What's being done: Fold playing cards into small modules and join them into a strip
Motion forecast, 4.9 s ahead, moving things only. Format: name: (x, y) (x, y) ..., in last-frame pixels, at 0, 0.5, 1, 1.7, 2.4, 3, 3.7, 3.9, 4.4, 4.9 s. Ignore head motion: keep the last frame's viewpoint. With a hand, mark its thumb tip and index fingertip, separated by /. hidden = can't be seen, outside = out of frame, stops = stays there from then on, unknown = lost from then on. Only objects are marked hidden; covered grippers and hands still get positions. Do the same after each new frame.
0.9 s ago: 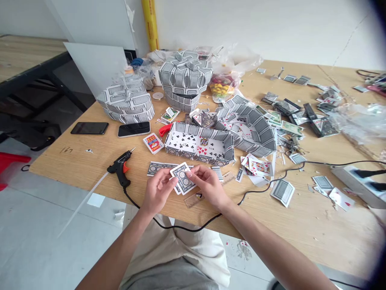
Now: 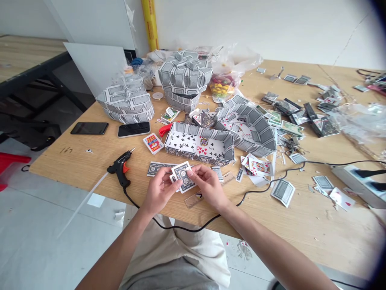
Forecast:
black-and-white patterned playing cards: (183, 177) (178, 182) (181, 182) (181, 183) (181, 183) (182, 186) stops
left hand: (181, 180)/(178, 173) (177, 179)/(173, 182) (178, 179)/(176, 179) (179, 180)/(177, 182) (179, 179)/(179, 181) (178, 179)/(179, 174) (174, 180)/(179, 181) (171, 176)/(177, 176) (177, 178)/(177, 182) (180, 180)/(177, 185)
right hand: (187, 173)/(189, 175) (180, 185)/(182, 179) (183, 181)/(186, 179) (183, 178)/(183, 176) (183, 178)/(183, 177) (184, 179)/(185, 175) (185, 179)/(182, 181) (186, 179)/(182, 181) (186, 178)/(182, 180) (182, 178)/(182, 182)

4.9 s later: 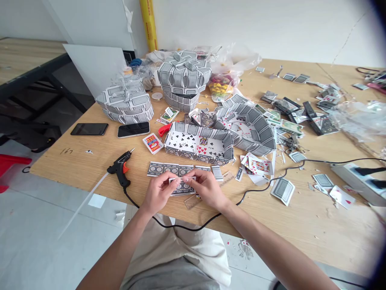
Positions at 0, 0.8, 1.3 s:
black-and-white patterned playing cards: (182, 186) (184, 175) (183, 175)
left hand: (180, 179)/(177, 185) (179, 178)/(179, 175) (179, 177)/(177, 173)
right hand: (182, 178)/(182, 182) (190, 168)/(189, 172) (188, 170)/(188, 170)

